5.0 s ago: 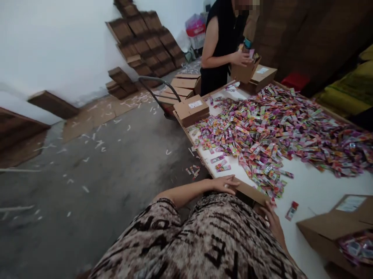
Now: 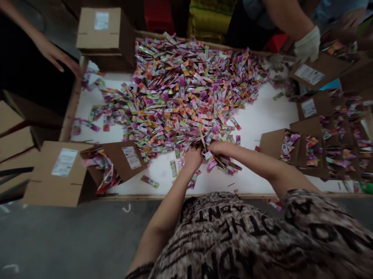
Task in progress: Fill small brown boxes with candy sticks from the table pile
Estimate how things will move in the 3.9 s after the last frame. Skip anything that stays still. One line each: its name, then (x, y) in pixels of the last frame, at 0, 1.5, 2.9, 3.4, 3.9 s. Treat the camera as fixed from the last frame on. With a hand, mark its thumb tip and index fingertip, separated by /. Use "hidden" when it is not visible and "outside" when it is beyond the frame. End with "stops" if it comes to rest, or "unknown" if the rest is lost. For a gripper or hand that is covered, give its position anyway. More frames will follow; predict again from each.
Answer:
small brown box with white label: hidden (211, 155) (274, 112) stops
small brown box with white label: (115, 164) (115, 164) (115, 164) (126, 161) (135, 157)
left hand: (201, 153)/(204, 147) (192, 144)/(195, 147) (220, 127)/(221, 130) (121, 185)/(126, 185) (124, 164)/(134, 163)
right hand: (207, 154)/(206, 153) (216, 168)/(211, 159) unknown

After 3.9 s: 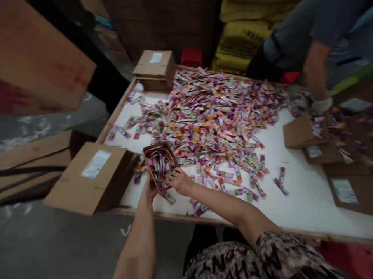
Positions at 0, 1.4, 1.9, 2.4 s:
large cardboard carton with red print: (41, 62) (41, 62) (122, 54) (208, 34)
left hand: (149, 171)/(158, 171) (207, 145)/(207, 140) unknown
right hand: (171, 184)/(167, 184) (221, 126)/(219, 116) (195, 126)/(195, 130) (273, 122)/(270, 119)

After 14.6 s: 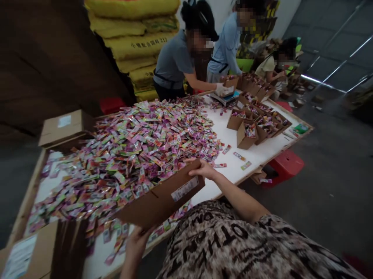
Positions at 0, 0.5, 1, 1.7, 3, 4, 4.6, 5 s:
small brown box with white label: (163, 198) (219, 172) (223, 177) (224, 180) (196, 181) (199, 166) stops
handful of wrapped candy sticks: hidden hidden hidden hidden (196, 137) (202, 144) (199, 159) (200, 167)
right hand: (189, 176)/(186, 165) (225, 161)/(224, 160) (224, 174)/(221, 164) (228, 183)/(226, 176) (192, 139)/(192, 137) (201, 148)/(198, 145) (206, 163)/(200, 159) (206, 170)/(200, 171)

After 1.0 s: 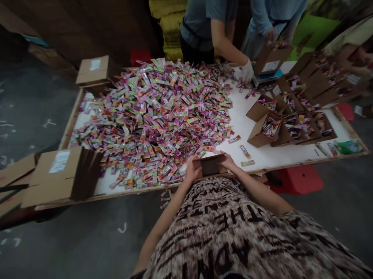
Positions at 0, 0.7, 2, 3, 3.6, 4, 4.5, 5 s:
small brown box with white label: (210, 165) (212, 169) (188, 160) (197, 149) (195, 152) (197, 151) (202, 151) (202, 151)
handful of wrapped candy sticks: hidden hidden (206, 114) (204, 124) (196, 139) (195, 146) (202, 147) (204, 146)
left hand: (201, 166)/(197, 154) (205, 164)/(205, 165) (190, 163)/(183, 165) (196, 153)/(183, 149) (186, 152)/(187, 148) (191, 149)/(194, 146) (196, 156)/(200, 151) (198, 150)/(201, 149)
right hand: (217, 162)/(218, 152) (216, 172)/(217, 165) (201, 115)/(203, 113) (199, 128)/(199, 123) (201, 145)/(197, 138) (199, 151)/(194, 150) (203, 137)/(202, 131) (201, 154)/(198, 154)

